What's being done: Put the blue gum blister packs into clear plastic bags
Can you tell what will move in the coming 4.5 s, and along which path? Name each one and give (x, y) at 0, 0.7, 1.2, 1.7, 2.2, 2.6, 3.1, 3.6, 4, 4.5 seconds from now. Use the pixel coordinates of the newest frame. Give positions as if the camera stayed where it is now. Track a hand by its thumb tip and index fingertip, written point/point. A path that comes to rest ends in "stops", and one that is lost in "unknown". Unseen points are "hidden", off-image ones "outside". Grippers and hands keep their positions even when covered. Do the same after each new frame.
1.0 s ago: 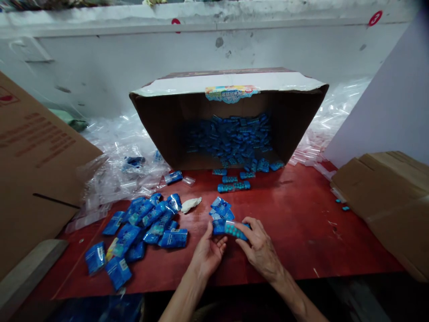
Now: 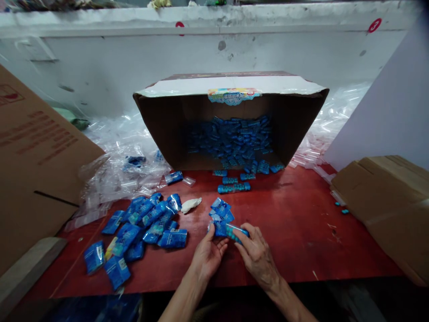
blue gum pack: (236, 233) (234, 237) (230, 241) (232, 242) (232, 241) (231, 241) (201, 237) (187, 212) stops
blue printed plastic sleeve: (223, 229) (230, 234) (230, 238) (231, 239) (230, 238) (229, 238) (201, 236) (187, 212) stops
blue printed plastic sleeve: hidden hidden hidden hidden hidden hidden hidden (222, 207) (220, 216) (215, 225)
left hand: (215, 224)/(220, 228) (224, 229)/(227, 229) (227, 231)/(232, 232) (230, 236)/(236, 236) (233, 240)/(240, 238) (232, 241)/(240, 237) (195, 233)/(206, 234) (206, 226)/(208, 225) (222, 218)/(221, 221) (213, 225)/(214, 225)
right hand: (242, 242)/(233, 229) (238, 248)/(232, 227) (239, 249)/(234, 226) (238, 253)/(235, 221) (240, 258)/(234, 224) (239, 256)/(233, 228) (230, 249)/(224, 237) (227, 207)/(226, 209) (225, 217)/(222, 211) (228, 210)/(225, 203)

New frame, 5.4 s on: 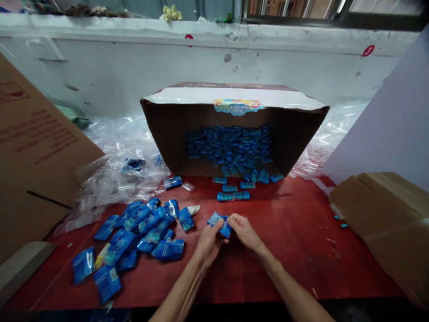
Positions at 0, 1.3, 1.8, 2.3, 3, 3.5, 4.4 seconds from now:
blue gum pack: (242, 195) (244, 214) (234, 234) (233, 236) (227, 243) (227, 251) (229, 251)
blue printed plastic sleeve: (225, 228) (221, 229) (218, 230) (218, 230) (223, 238) (223, 245) (224, 247)
left hand: (224, 221)/(225, 224) (215, 229)/(216, 235) (212, 229)/(214, 234) (212, 229)/(214, 235) (221, 233)/(223, 234) (221, 246)/(228, 237) (231, 252)/(238, 239)
right hand: (228, 218)/(231, 228) (247, 221)/(242, 209) (239, 242)/(232, 229) (237, 245)/(229, 231) (232, 254)/(224, 239) (234, 269)/(230, 225) (236, 264)/(231, 232)

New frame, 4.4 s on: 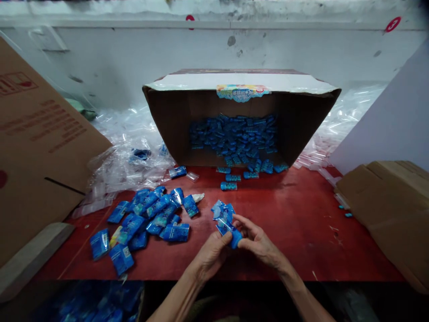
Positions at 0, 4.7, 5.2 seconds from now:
right hand: (238, 245)/(233, 216) (203, 136)/(203, 132) (210, 134)/(210, 136)

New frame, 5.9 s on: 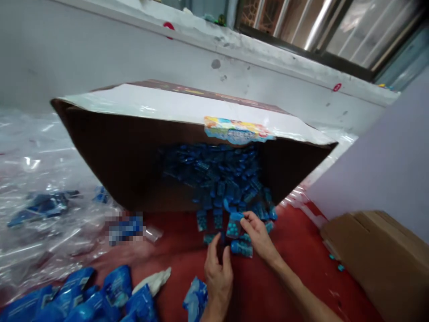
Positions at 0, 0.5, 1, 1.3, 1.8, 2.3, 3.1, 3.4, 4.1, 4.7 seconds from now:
blue gum pack with flip lid: (234, 222) (256, 292) (279, 309) (288, 310) (303, 313) (317, 319) outside outside (306, 316) (304, 321)
small teal gum piece: (340, 267) (340, 267) (344, 267) (346, 266) (350, 265) hidden hidden hidden hidden hidden
left hand: (225, 249)/(220, 236) (260, 305)/(254, 278) outside/(277, 304) outside/(289, 305) outside/(305, 309) outside/(325, 313) outside outside outside/(310, 315) outside
right hand: (242, 219)/(238, 219) (270, 318)/(264, 300) (344, 266)/(344, 265) (344, 265)/(342, 263) (352, 271)/(343, 267) outside/(319, 317) outside/(328, 318) outside/(318, 303) (344, 266)/(336, 257) (331, 285)/(321, 280)

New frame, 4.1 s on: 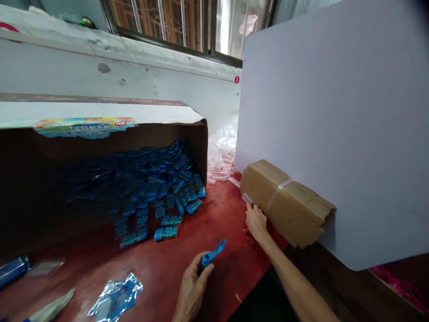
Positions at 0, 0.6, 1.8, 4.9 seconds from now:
blue gum pack with flip lid: (207, 260) (203, 265) (157, 311) (228, 227)
left hand: (212, 264)/(213, 258) (206, 274)/(208, 266) (133, 304)/(164, 295) (188, 280)/(196, 272)
right hand: (248, 212)/(246, 208) (219, 228)/(217, 229) (169, 282)/(171, 263) (229, 218)/(231, 217)

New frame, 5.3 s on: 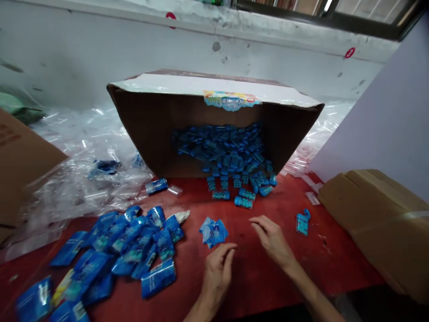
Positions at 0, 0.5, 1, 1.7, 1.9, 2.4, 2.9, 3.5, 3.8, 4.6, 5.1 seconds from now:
blue gum pack: (243, 202) (243, 202) (243, 202) (243, 202) (242, 204) (240, 220) (236, 239) (240, 240) (242, 242) (242, 247) (241, 248)
blue printed plastic sleeve: (217, 233) (213, 237) (225, 241) (227, 237) (223, 242) (220, 243) (218, 248) (219, 248) (220, 249) (221, 253) (221, 253)
left hand: (232, 255)/(238, 251) (208, 248)/(205, 237) (225, 244)/(224, 251) (228, 242)/(229, 242) (218, 243)/(217, 250) (215, 248)/(218, 254) (216, 250)/(216, 254) (215, 252)/(215, 259) (216, 253)/(217, 261) (216, 253)/(217, 254) (216, 254)/(215, 253)
right hand: (256, 225)/(249, 224) (220, 232)/(215, 231) (227, 240)/(227, 245) (228, 229)/(230, 241) (234, 214)/(234, 205) (248, 219)/(245, 210) (245, 248)/(250, 233) (247, 253)/(255, 239) (249, 259)/(256, 246) (250, 263)/(257, 248) (248, 262)/(255, 251)

